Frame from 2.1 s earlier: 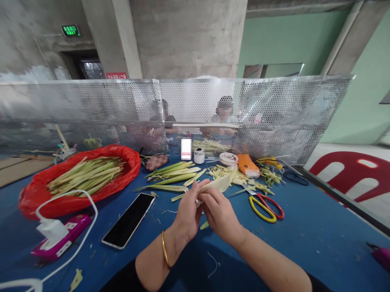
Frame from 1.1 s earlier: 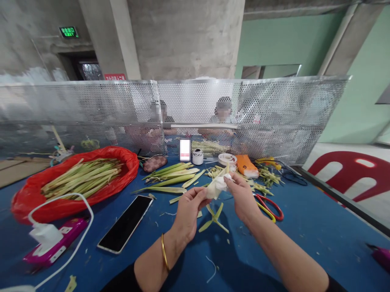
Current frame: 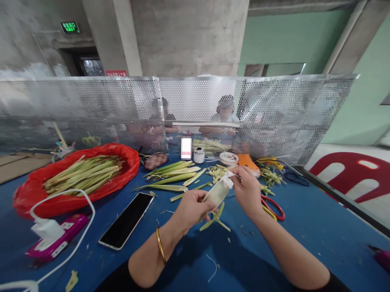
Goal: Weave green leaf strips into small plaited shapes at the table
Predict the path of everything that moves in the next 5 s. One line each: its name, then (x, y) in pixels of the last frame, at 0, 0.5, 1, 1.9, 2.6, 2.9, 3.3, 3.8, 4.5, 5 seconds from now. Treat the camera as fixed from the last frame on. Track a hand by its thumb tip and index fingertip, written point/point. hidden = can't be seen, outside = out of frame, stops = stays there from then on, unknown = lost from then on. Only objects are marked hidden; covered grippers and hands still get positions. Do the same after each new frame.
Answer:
pale green leaf: (216, 195) (204, 185) (195, 180) (210, 189) (206, 173) (216, 165) (223, 170) (224, 172) (233, 166) (238, 182)
crumpled white tissue: (228, 179) (245, 175) (232, 188) stops
scissors with red and yellow handles: (270, 208) (270, 208) (270, 208) (262, 209) (274, 197) (265, 193) (262, 193) (260, 191) (260, 187) (268, 187)
left hand: (219, 203)/(217, 205) (207, 193)/(207, 192) (204, 185)/(200, 185) (208, 193)/(208, 201) (207, 175)/(208, 180) (215, 167)/(216, 172) (227, 171)/(227, 177) (232, 171)/(228, 177) (233, 161)/(229, 162) (237, 182)/(236, 178)
right hand: (233, 176)/(230, 176) (248, 174)/(247, 169) (203, 195)/(206, 202) (251, 195)/(250, 197) (264, 193)/(260, 188) (248, 191)/(247, 184) (238, 190)/(239, 187) (236, 188)/(240, 189) (247, 176)/(244, 179) (251, 178)/(257, 176)

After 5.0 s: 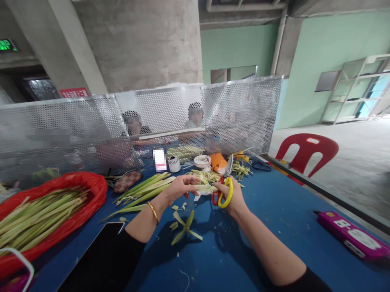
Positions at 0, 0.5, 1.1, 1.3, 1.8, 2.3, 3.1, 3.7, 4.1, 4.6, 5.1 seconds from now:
pale green leaf: (204, 188) (191, 173) (198, 175) (198, 176) (171, 201) (194, 216) (187, 205) (182, 210) (188, 220) (188, 216) (187, 215)
scissors with red and yellow handles: (224, 188) (230, 183) (224, 193) (224, 191) (227, 201) (208, 227) stops
left hand: (201, 189)/(202, 184) (192, 173)/(191, 181) (199, 174)/(198, 179) (199, 173)/(197, 180) (176, 195)/(176, 195) (192, 219)/(192, 224) (186, 217)/(182, 219) (190, 220)/(188, 216) (181, 214)/(171, 200) (182, 212)/(184, 220) (182, 211)/(184, 218)
right hand: (213, 181)/(222, 177) (219, 176)/(223, 177) (210, 183)/(214, 190) (213, 181)/(216, 190) (228, 197)/(228, 194) (190, 212)/(197, 218) (188, 227)/(194, 219) (191, 213)/(194, 216) (196, 211)/(199, 217) (193, 219)/(191, 204) (192, 220)/(194, 223)

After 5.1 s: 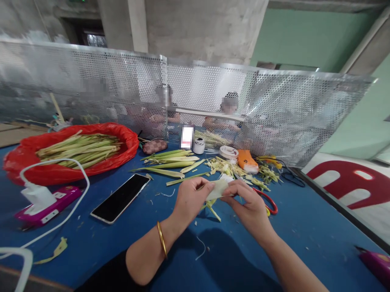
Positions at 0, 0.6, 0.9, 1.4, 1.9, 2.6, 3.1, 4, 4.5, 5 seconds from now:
pale green leaf: (218, 190) (220, 192) (225, 185) (226, 185) (220, 190) (223, 187) (213, 188) (198, 168) (201, 171) (202, 167)
left hand: (214, 184)/(212, 192) (219, 191)/(221, 198) (216, 186)/(219, 194) (212, 183)/(211, 179) (222, 197)/(218, 190) (215, 186)/(211, 189) (202, 175)/(199, 178) (205, 177)/(203, 184) (211, 181)/(205, 186) (210, 180)/(209, 185)
right hand: (223, 195)/(225, 198) (229, 188)/(228, 190) (238, 182)/(238, 184) (238, 182)/(239, 184) (232, 187)/(233, 191) (234, 185)/(236, 176) (224, 194)/(227, 203) (207, 186)/(210, 177) (211, 187)/(207, 189) (209, 184)/(213, 187)

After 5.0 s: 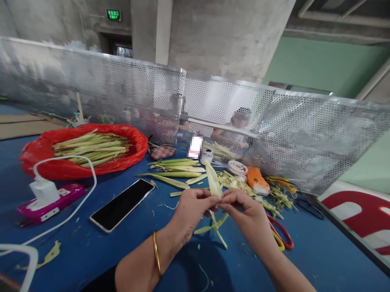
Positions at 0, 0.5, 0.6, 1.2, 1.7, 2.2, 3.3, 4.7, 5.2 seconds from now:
pale green leaf: (214, 182) (219, 182) (216, 181) (214, 183) (214, 182) (216, 182) (219, 188) (215, 183) (217, 186)
right hand: (221, 202)/(224, 206) (223, 200)/(227, 205) (223, 200)/(227, 203) (226, 202)/(221, 200) (225, 200)/(220, 204) (224, 198)/(223, 204) (225, 198)/(229, 195) (225, 197)/(223, 204) (225, 197)/(228, 192)

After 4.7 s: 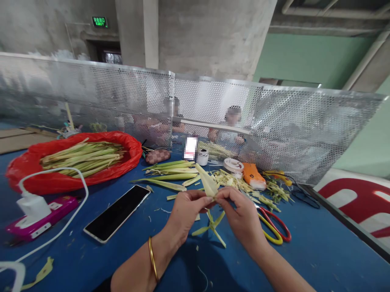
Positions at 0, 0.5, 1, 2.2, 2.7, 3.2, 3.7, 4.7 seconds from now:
left hand: (214, 197)/(215, 200) (217, 200)/(219, 201) (213, 197)/(211, 206) (220, 202)/(220, 207) (214, 196)/(213, 207) (216, 198)/(218, 203) (218, 200)/(219, 206) (214, 198)/(213, 199)
right hand: (219, 197)/(217, 203) (219, 197)/(222, 191) (219, 199)/(213, 199) (220, 200)/(222, 203) (218, 200)/(214, 203) (218, 199)/(219, 201) (218, 197)/(226, 193) (218, 200)/(215, 203)

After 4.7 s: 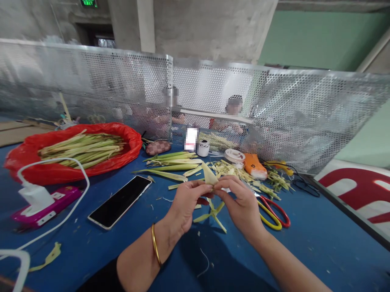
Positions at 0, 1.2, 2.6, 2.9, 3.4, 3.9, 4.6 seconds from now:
pale green leaf: (210, 176) (213, 175) (214, 177) (217, 181) (212, 178) (213, 178) (217, 181)
right hand: (218, 189)/(216, 192) (216, 189)/(215, 190) (218, 188)/(220, 193) (217, 187)/(224, 187) (218, 188)/(216, 190) (220, 187)/(215, 190) (218, 189)/(219, 191)

